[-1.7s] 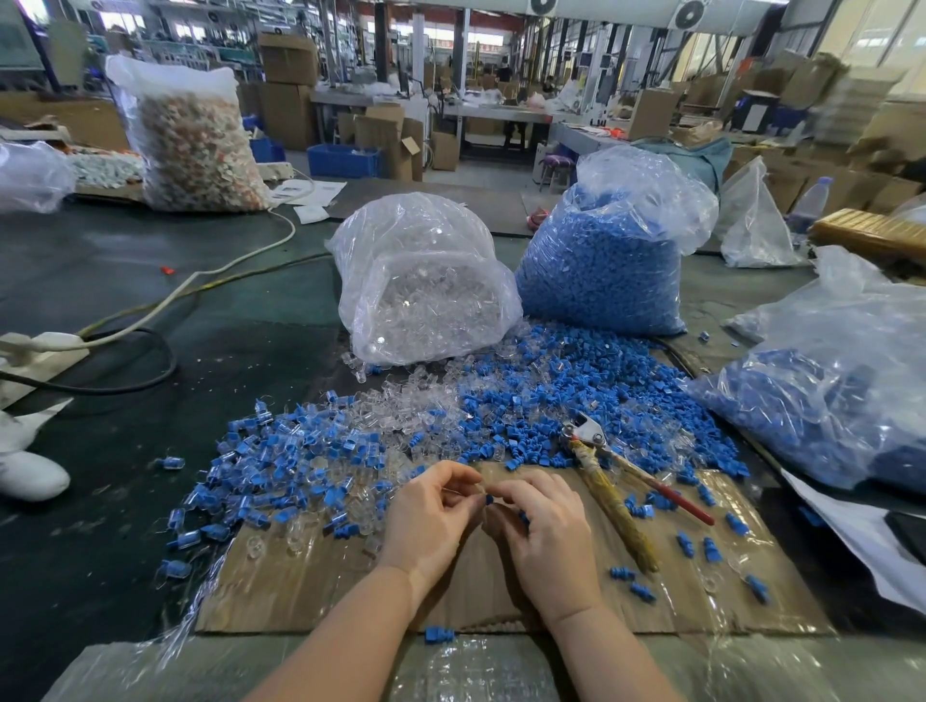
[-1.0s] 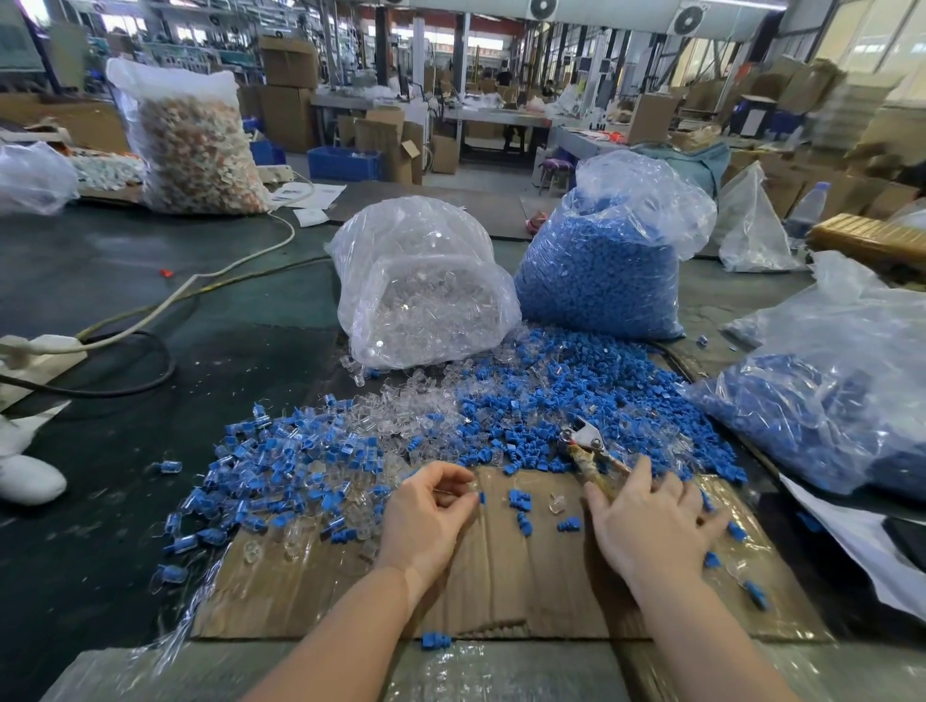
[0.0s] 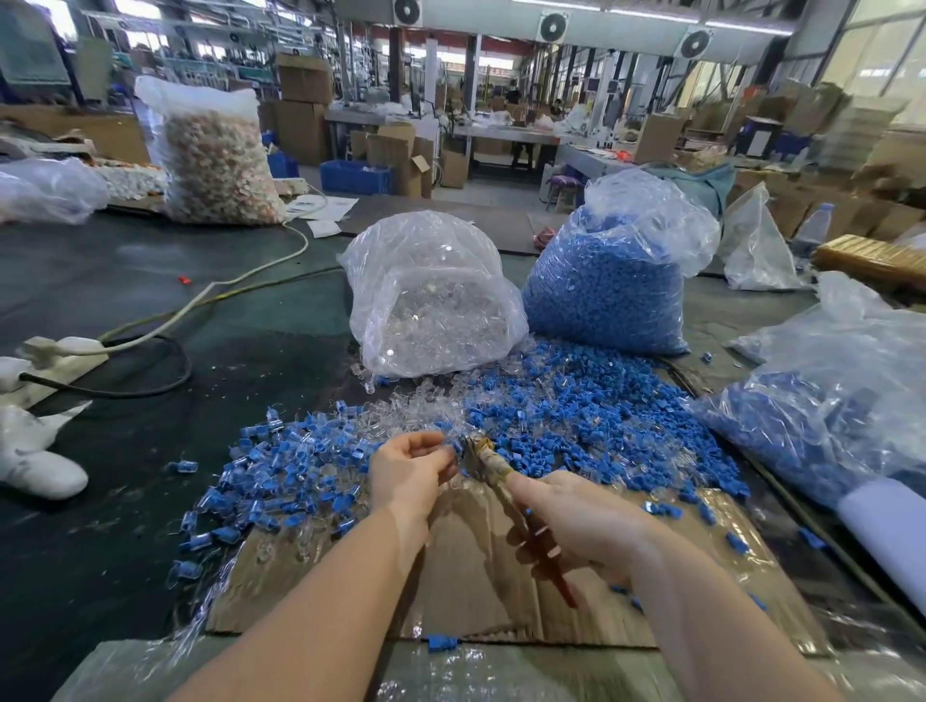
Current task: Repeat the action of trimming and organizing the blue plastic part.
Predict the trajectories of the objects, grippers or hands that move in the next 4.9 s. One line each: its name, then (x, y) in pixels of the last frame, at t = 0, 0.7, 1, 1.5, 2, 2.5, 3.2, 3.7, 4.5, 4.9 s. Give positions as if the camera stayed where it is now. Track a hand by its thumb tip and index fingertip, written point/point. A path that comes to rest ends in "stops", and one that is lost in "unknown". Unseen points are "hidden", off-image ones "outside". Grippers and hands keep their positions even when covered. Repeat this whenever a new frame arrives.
pliers with yellow-taped and red handles: (515, 504) (514, 507) (517, 504) (555, 477) (600, 483) (609, 488) stops
left hand: (448, 453)/(444, 438) (446, 451)/(442, 436) (450, 450)/(444, 435) (409, 440)/(417, 429) (392, 451)/(401, 424) (491, 496)/(498, 477) (491, 495)/(494, 470) (476, 491)/(486, 479) stops
right hand: (501, 478)/(509, 514) (525, 545)/(502, 526) (521, 536)/(511, 524) (550, 511)/(548, 454) (578, 490)/(613, 449) (573, 493)/(554, 481) (520, 481)/(514, 482) (521, 487)/(511, 479) (520, 514)/(508, 496) (516, 517)/(506, 496)

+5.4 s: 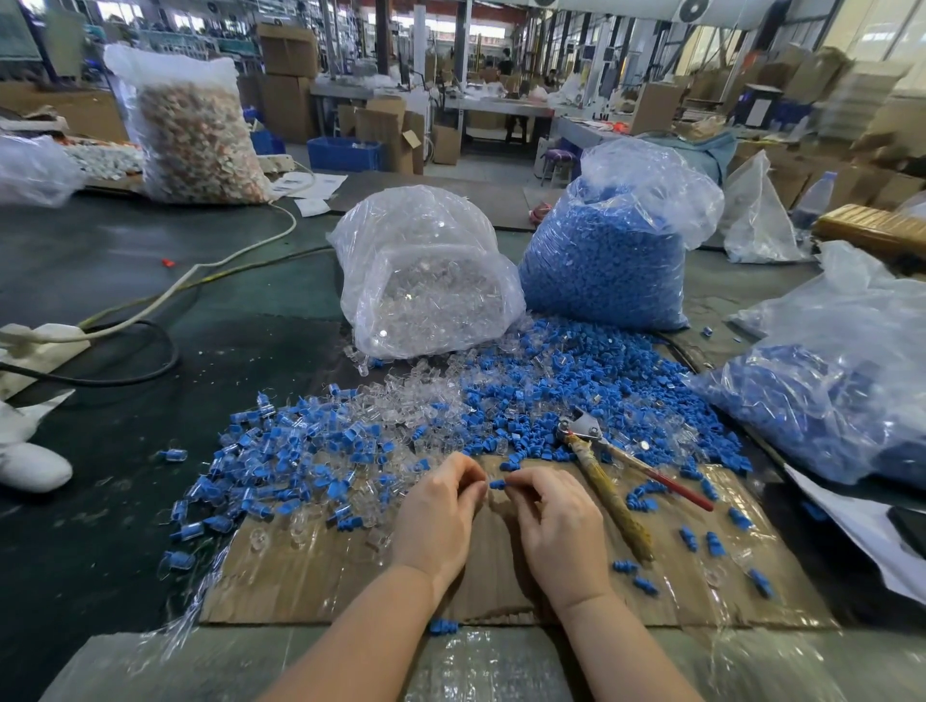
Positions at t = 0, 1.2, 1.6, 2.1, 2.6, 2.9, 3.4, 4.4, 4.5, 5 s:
pliers with yellow-taped and red handles: (612, 470) (612, 470) (612, 470) (600, 461) (534, 457) (523, 489) (524, 487) (581, 457) (600, 463) (603, 464)
small blue plastic part: (496, 485) (492, 491) (489, 490) (491, 491) (477, 455) (465, 435) (465, 436) hidden hidden hidden
left hand: (484, 476)/(489, 479) (489, 484)/(497, 482) (487, 482)/(493, 481) (488, 484)/(492, 482) (473, 450)/(475, 449) (456, 433)/(458, 432) (450, 429)/(454, 427) (399, 409)/(404, 405) (382, 409)/(386, 398) (421, 437)/(421, 418)
right hand: (510, 493)/(505, 487) (481, 495)/(491, 485) (508, 489)/(521, 465) (587, 467)/(635, 436) (529, 455)/(546, 499) (515, 460)/(515, 493) (520, 517)/(514, 507) (560, 478)/(581, 463) (573, 473)/(610, 445) (583, 474)/(629, 434)

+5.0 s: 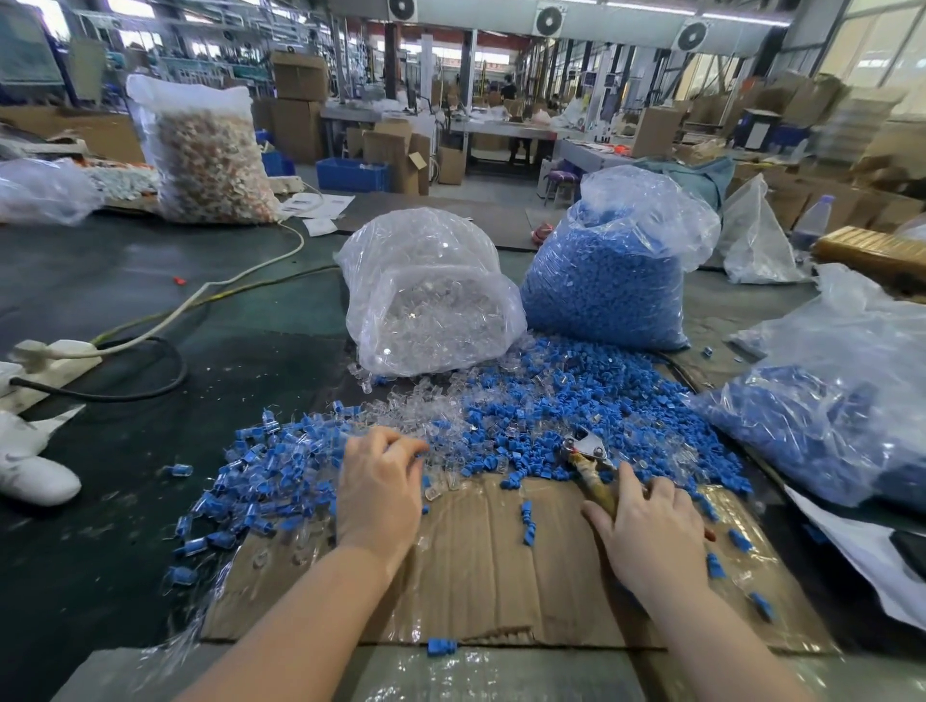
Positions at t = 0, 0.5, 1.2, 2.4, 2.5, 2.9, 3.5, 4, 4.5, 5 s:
left hand: (422, 455)/(423, 436) (488, 490)/(494, 451) (483, 499)/(499, 468) (504, 512)/(506, 494) (505, 512)/(513, 483) (502, 503)/(505, 466) (495, 504)/(508, 477) (490, 500)/(497, 488) (500, 515)/(511, 506) (494, 505)/(510, 495)
right hand: (583, 494)/(629, 454) (511, 509)/(508, 489) (528, 510)/(515, 485) (527, 518)/(517, 499) (530, 515)/(515, 499) (518, 506)/(514, 497) (519, 516)/(511, 506) (509, 516)/(514, 510) (504, 527)/(514, 522) (506, 522)/(493, 496)

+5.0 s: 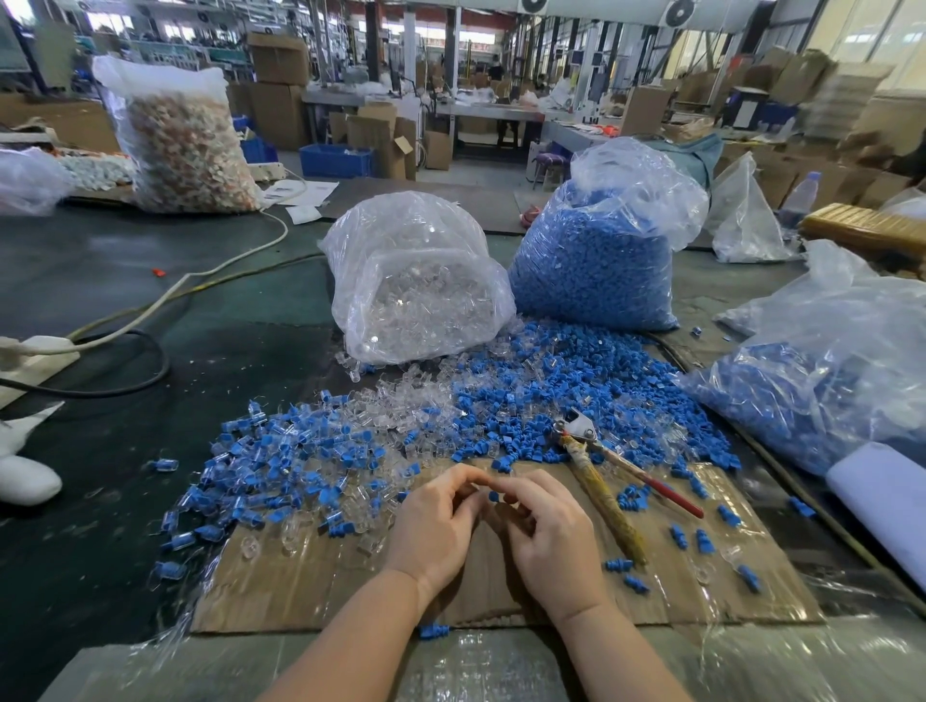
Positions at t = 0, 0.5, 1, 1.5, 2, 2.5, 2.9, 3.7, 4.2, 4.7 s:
pliers with yellow-taped and red handles: (608, 472) (608, 472) (608, 472) (598, 465) (505, 474) (490, 473) (495, 479) (503, 482) stops
small blue plastic part: (493, 496) (494, 498) (489, 496) (482, 472) (444, 420) (435, 418) (439, 423) (444, 423) (448, 428) (448, 436)
left hand: (485, 490)/(501, 479) (488, 490)/(503, 483) (487, 492)/(494, 487) (479, 470)/(483, 464) (434, 422)/(436, 416) (426, 417)/(429, 412) (430, 417)/(433, 413) (436, 418)/(441, 415) (438, 422)/(442, 419) (439, 433)/(444, 427)
right hand: (497, 507)/(484, 481) (493, 505)/(485, 484) (523, 500)/(527, 466) (592, 474)/(631, 465) (496, 465)/(504, 496) (511, 524)/(491, 501) (515, 527)/(496, 504) (528, 536)/(491, 510) (530, 539)/(481, 505) (533, 539)/(490, 522)

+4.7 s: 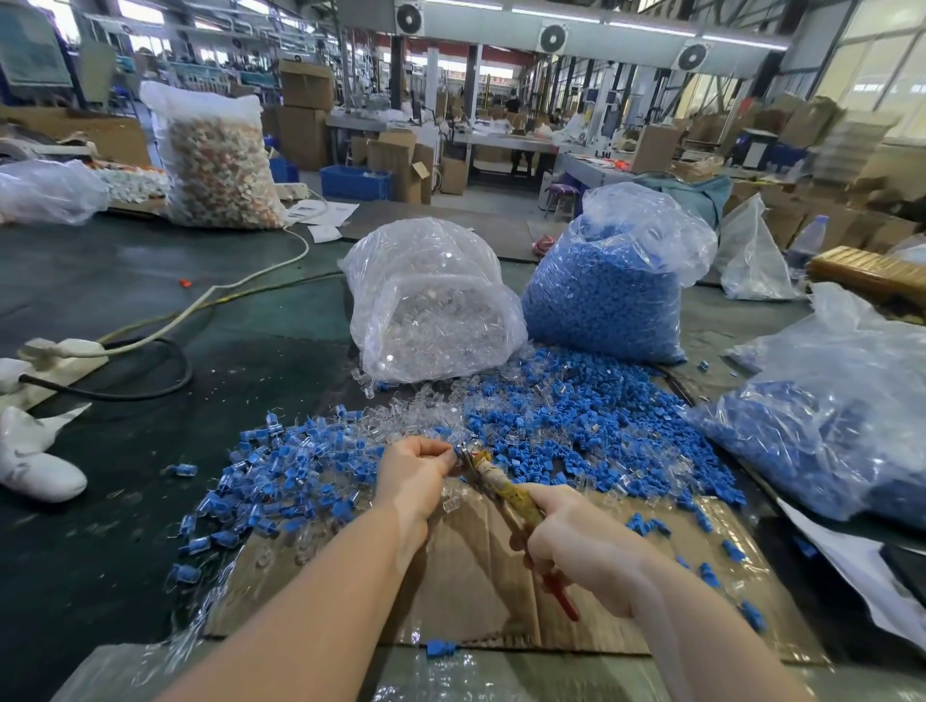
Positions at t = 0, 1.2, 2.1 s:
pliers with yellow-taped and red handles: (515, 508) (506, 500) (581, 490)
left hand: (451, 451)/(456, 446) (437, 448)/(444, 443) (396, 456)/(401, 437)
right hand: (539, 560)/(498, 540) (528, 577)/(495, 543) (559, 493)/(602, 459)

